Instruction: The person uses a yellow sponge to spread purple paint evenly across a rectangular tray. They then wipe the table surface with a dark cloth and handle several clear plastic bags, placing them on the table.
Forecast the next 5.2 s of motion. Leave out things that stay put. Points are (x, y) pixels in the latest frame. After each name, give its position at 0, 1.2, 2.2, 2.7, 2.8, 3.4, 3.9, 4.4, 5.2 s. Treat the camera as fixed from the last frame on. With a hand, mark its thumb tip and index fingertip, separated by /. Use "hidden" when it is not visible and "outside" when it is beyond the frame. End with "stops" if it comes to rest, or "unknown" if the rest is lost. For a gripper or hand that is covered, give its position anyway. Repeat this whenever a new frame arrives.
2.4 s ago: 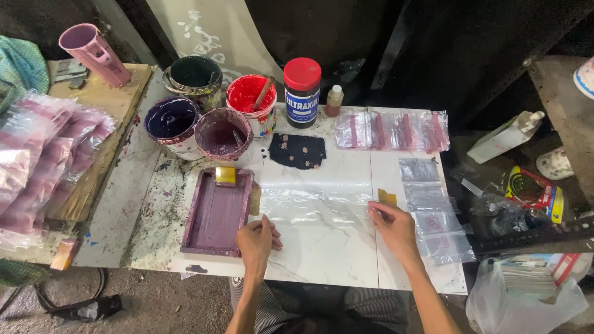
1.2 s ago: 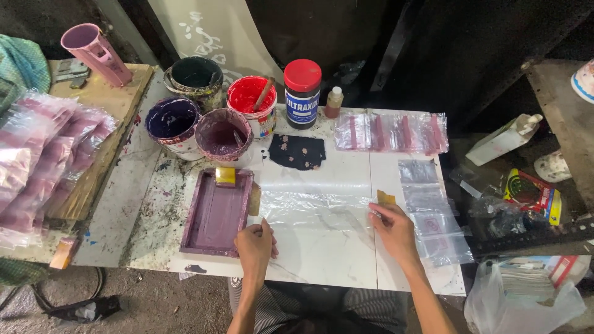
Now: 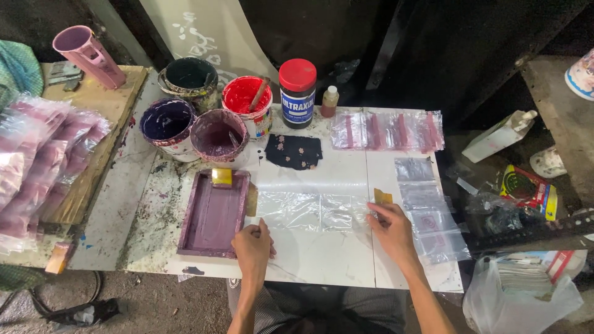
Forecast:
left hand: (263, 220)/(273, 240) (301, 218)/(301, 200) (315, 222)/(310, 198) (315, 222)/(310, 199) (315, 222)/(310, 199) (316, 222)/(312, 199) (351, 230)/(348, 206) (350, 220)/(343, 196) (372, 225)/(366, 202)
right hand: (369, 217)/(368, 205) (345, 218)/(343, 203) (361, 212)/(374, 194) (365, 209)/(379, 185) (361, 209)/(384, 183) (374, 212)/(384, 191) (381, 210)/(385, 191) (381, 210)/(379, 192) (389, 210)/(386, 194)

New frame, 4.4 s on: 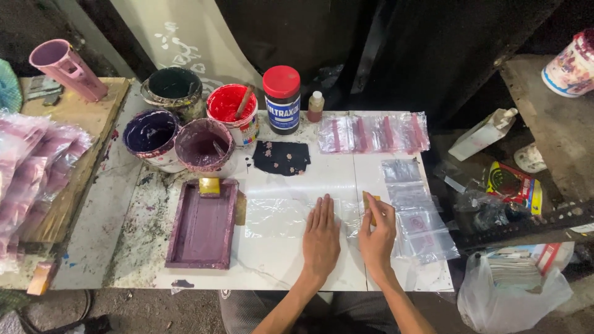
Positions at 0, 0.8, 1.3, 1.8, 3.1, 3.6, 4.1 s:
left hand: (340, 223)/(331, 199) (361, 227)/(354, 204) (357, 257)/(367, 261) (279, 210)/(289, 209) (250, 213)/(258, 201) (241, 212)/(249, 198) (277, 224)/(271, 202)
right hand: (369, 212)/(367, 194) (376, 212)/(373, 196) (353, 218)/(344, 198) (316, 235)/(308, 214) (271, 237)/(269, 212) (262, 250)/(249, 227) (292, 240)/(288, 213)

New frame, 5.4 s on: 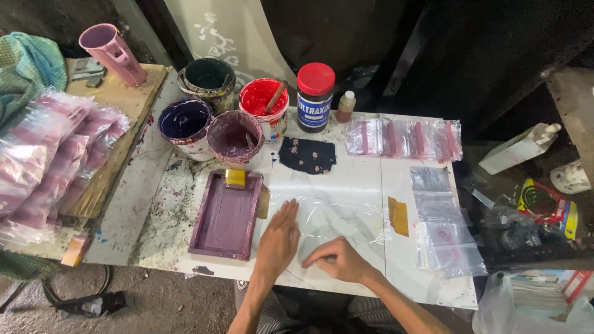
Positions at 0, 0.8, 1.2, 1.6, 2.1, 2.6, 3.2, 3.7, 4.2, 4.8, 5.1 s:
left hand: (294, 226)/(296, 203) (336, 227)/(323, 205) (353, 229)/(339, 205) (314, 224)/(316, 200) (297, 224)/(299, 200) (298, 224)/(301, 199) (372, 262)/(372, 241) (388, 252)/(380, 223) (384, 242)/(377, 217) (390, 233)/(380, 207) (384, 245)/(387, 232)
right hand: (314, 259)/(302, 267) (383, 221)/(370, 212) (385, 221)/(371, 214) (349, 228)/(349, 203) (357, 227)/(362, 203) (339, 234)/(340, 211) (392, 217)/(390, 196) (408, 220)/(400, 202) (413, 222)/(403, 203) (411, 220)/(401, 202) (401, 222)/(394, 203)

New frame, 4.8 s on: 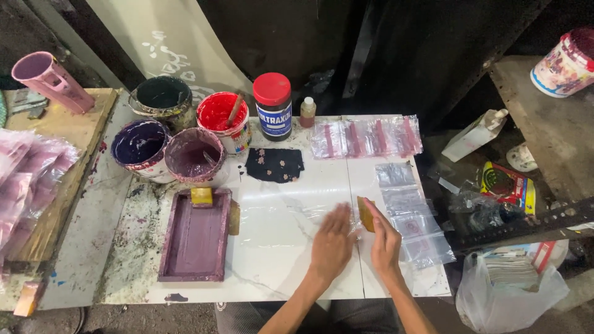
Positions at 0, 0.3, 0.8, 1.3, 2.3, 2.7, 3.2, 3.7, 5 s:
left hand: (361, 233)/(350, 207) (354, 246)/(357, 232) (298, 235)/(298, 217) (290, 236)/(292, 215) (260, 241)/(270, 219) (253, 248)/(258, 221) (235, 257)/(233, 226) (230, 261)/(228, 232) (227, 265)/(232, 236)
right hand: (377, 218)/(366, 201) (368, 221)/(360, 203) (317, 224)/(313, 203) (307, 222)/(300, 202) (293, 270)/(281, 255) (280, 256)/(269, 235) (263, 248)/(258, 226) (251, 272)/(237, 258) (270, 259)/(256, 240)

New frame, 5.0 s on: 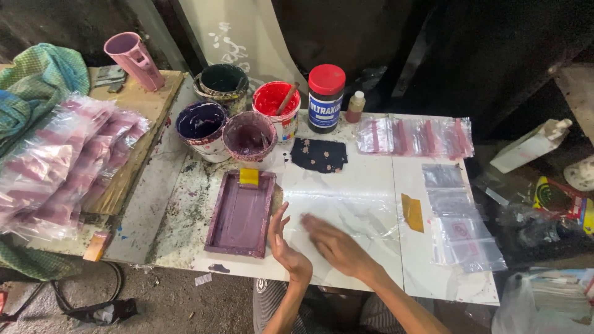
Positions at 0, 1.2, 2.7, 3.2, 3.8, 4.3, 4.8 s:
left hand: (277, 237)/(282, 211) (285, 231)/(294, 209) (325, 221)/(336, 224) (316, 218)/(331, 218) (303, 219)/(319, 213) (345, 231)/(345, 224) (325, 237)/(309, 214)
right hand: (313, 241)/(300, 222) (322, 262)/(309, 247) (342, 243)/(341, 221) (338, 264)/(325, 250) (338, 247)/(337, 218) (369, 249)/(376, 220) (357, 246)/(360, 218)

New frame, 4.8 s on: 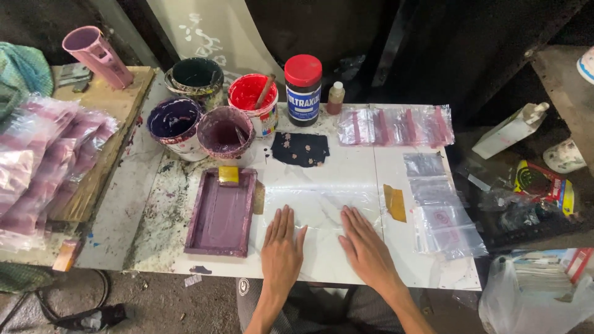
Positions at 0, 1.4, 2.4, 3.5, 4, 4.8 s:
purple rectangular tray frame: (222, 212) (236, 216) (273, 208) stops
yellow sponge squeegee: (228, 174) (228, 174) (228, 174) (228, 174) (274, 171) (263, 234)
left hand: (307, 231)/(290, 209) (202, 198)/(212, 218) (247, 191)/(257, 207) (274, 259)/(245, 200) (269, 261)/(245, 203) (276, 255)/(247, 199)
right hand: (339, 239)/(342, 211) (266, 221)/(256, 214) (308, 216)/(300, 202) (294, 179)/(290, 171) (281, 173)/(280, 168) (269, 244)/(275, 241)

